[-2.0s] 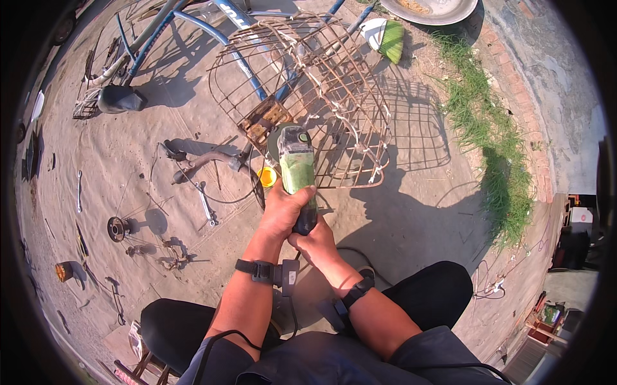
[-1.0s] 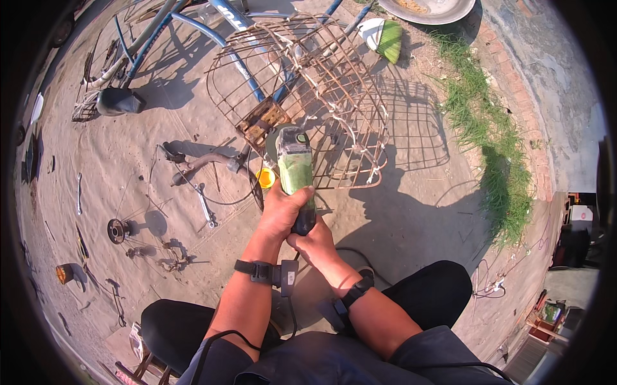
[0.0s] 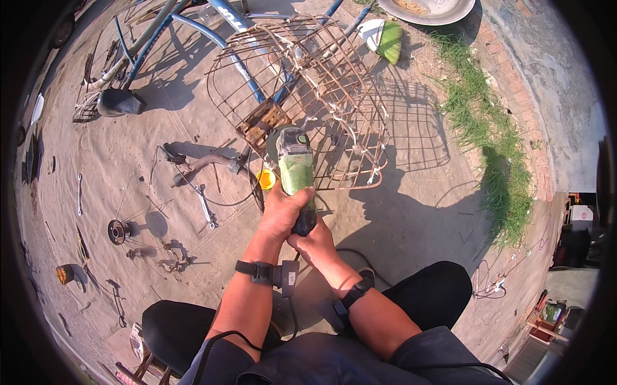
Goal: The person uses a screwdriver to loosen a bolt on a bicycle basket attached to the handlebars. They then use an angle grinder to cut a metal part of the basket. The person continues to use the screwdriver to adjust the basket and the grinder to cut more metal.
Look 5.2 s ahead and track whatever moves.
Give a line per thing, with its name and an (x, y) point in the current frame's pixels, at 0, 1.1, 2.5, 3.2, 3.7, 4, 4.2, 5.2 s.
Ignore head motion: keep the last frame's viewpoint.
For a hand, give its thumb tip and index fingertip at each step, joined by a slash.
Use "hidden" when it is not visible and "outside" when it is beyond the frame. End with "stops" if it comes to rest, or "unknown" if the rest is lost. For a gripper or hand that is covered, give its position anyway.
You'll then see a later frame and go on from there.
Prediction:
green angle grinder: (296, 173) (301, 178) (305, 180) (300, 173) (299, 172) (295, 175) (303, 184) (205, 196)
left hand: (311, 190)/(303, 180) (315, 194)/(307, 184) (318, 198)/(308, 185) (315, 187)/(308, 181) (314, 188)/(306, 181) (312, 189)/(303, 180) (319, 200)/(308, 188) (194, 188)/(218, 183)
right hand: (288, 235)/(297, 221) (291, 240)/(297, 231) (294, 243)/(299, 226) (295, 236)/(301, 224) (292, 233)/(299, 222) (291, 236)/(299, 221) (292, 243)/(300, 226) (264, 257)/(258, 215)

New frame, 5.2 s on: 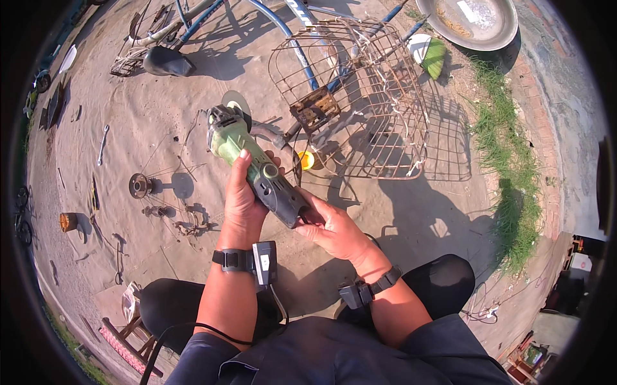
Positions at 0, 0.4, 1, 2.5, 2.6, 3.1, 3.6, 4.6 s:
green angle grinder: (249, 162) (256, 161) (248, 156) (459, 185) stops
left hand: (243, 150)/(264, 152) (238, 149)/(266, 149) (225, 146)/(252, 135) (152, 166)/(148, 172) (144, 176)/(139, 183) (186, 200)/(179, 191) (207, 167)/(204, 145) (179, 230)/(181, 221)
right hand: (296, 229)/(296, 189) (294, 226)/(295, 187) (289, 235)/(288, 185) (445, 206)/(454, 209) (443, 206)/(451, 210) (433, 209)/(444, 209) (450, 211)/(459, 199) (395, 133)/(402, 103)

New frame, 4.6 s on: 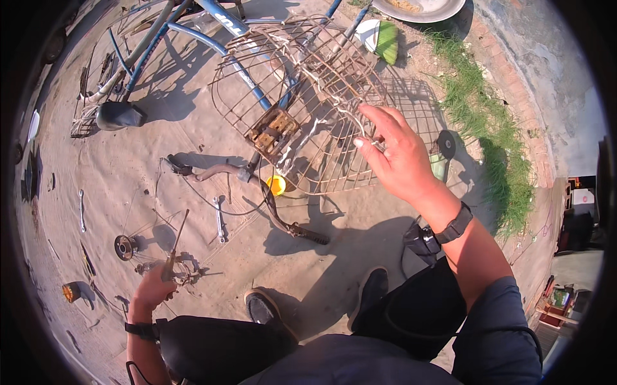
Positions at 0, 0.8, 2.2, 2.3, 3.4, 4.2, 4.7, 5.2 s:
long dark-handled screwdriver: (174, 252) (259, 196) (274, 196) (271, 192) (280, 202) (264, 186) (167, 148) (233, 194)
left hand: (173, 285)/(173, 276) (259, 213)/(260, 218) (276, 207)/(279, 213) (277, 207)/(277, 215) (285, 217)/(284, 229) (260, 197)/(272, 201) (169, 169)/(187, 164) (236, 202)/(244, 205)
right hand: (359, 141)/(359, 106) (355, 155)/(353, 121) (361, 162)/(351, 123) (359, 165)/(350, 125) (360, 157)/(354, 118) (361, 158)/(354, 118) (367, 157)/(356, 119) (349, 128)/(333, 93)

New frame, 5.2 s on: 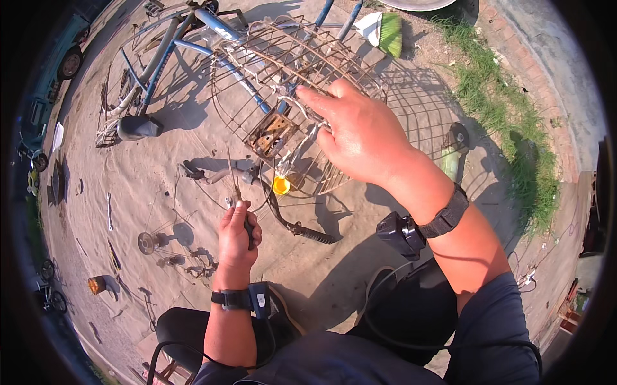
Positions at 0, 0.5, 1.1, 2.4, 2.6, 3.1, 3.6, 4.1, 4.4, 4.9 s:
rusty wire bicycle basket: (299, 101) (298, 110) (296, 111) (283, 104) (275, 101) (257, 104) (273, 116) (291, 118) (276, 109) (282, 115)
long dark-handled screwdriver: (237, 194) (269, 191) (274, 179) (266, 189) (264, 199) (263, 189) (267, 191) (272, 184) stops
left hand: (240, 202)/(248, 205) (270, 202)/(279, 206) (273, 181)/(283, 187) (275, 205)/(278, 214) (271, 207)/(276, 218) (269, 197)/(274, 204) (277, 200)/(281, 208) (278, 190)/(284, 200) (277, 184)/(285, 191) (283, 195)/(279, 202)
right hand: (327, 129)/(307, 96) (357, 150)/(341, 112) (352, 160)/(334, 121) (310, 153)/(291, 118) (292, 132)/(280, 108) (276, 84)/(261, 61) (331, 190)/(297, 151) (357, 177)/(341, 141) (337, 155)/(309, 116) (346, 176)/(321, 134)

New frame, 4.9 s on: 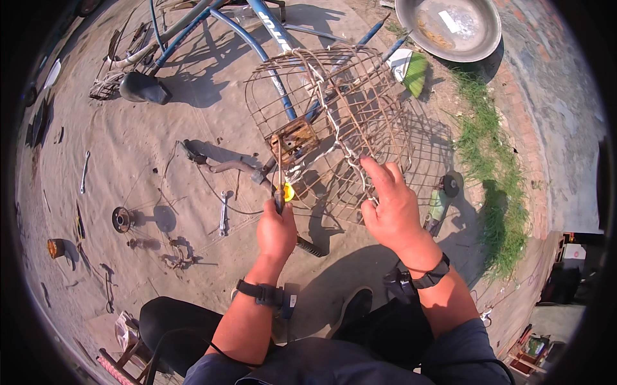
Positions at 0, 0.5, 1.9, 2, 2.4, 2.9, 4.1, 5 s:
rusty wire bicycle basket: (326, 128) (328, 132) (332, 127) (333, 125) (334, 119) (333, 106) (331, 121) (338, 132)
long dark-handled screwdriver: (280, 188) (279, 186) (282, 182) (280, 181) (275, 176) (281, 175) (274, 162) (247, 177)
left hand: (289, 203)/(280, 208) (288, 200)/(282, 205) (289, 192)/(294, 196) (292, 193)/(290, 198) (272, 185)/(288, 184) (294, 186)/(295, 195) (271, 156)/(279, 162) (273, 194)/(270, 194)
right hand: (370, 201)/(363, 159) (363, 203)/(362, 160) (370, 183)/(367, 140) (366, 180)/(365, 136) (370, 171)/(361, 125) (340, 157)/(326, 113) (356, 201)/(348, 150) (394, 188)/(390, 145)

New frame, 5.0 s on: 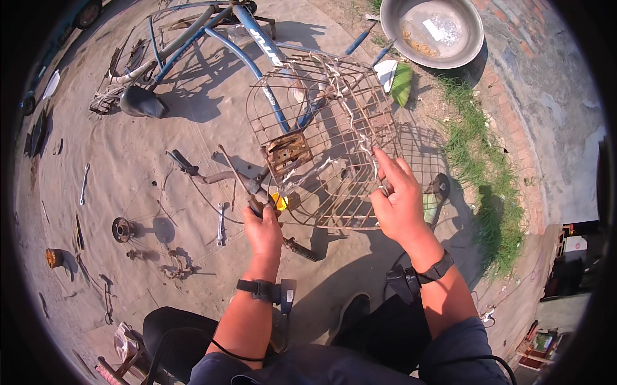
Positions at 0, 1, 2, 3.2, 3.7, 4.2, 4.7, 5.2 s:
rusty wire bicycle basket: (326, 141) (339, 158) (369, 175) (552, 209) (543, 191) (509, 77) hidden hidden
long dark-handled screwdriver: (244, 188) (250, 169) (272, 181) (249, 162) (253, 163) (300, 192) (267, 172) (283, 180)
left hand: (268, 203)/(265, 203) (271, 182)/(267, 179) (297, 197)/(295, 194) (268, 181)/(267, 177) (270, 183)/(268, 180) (318, 208)/(314, 205) (276, 194)/(274, 195) (300, 195)/(295, 196)
right hand: (381, 189)/(374, 149) (318, 264)/(326, 212) (411, 269)/(429, 219) (557, 236)/(568, 225) (542, 220)/(556, 206) (546, 157)/(559, 127) unknown

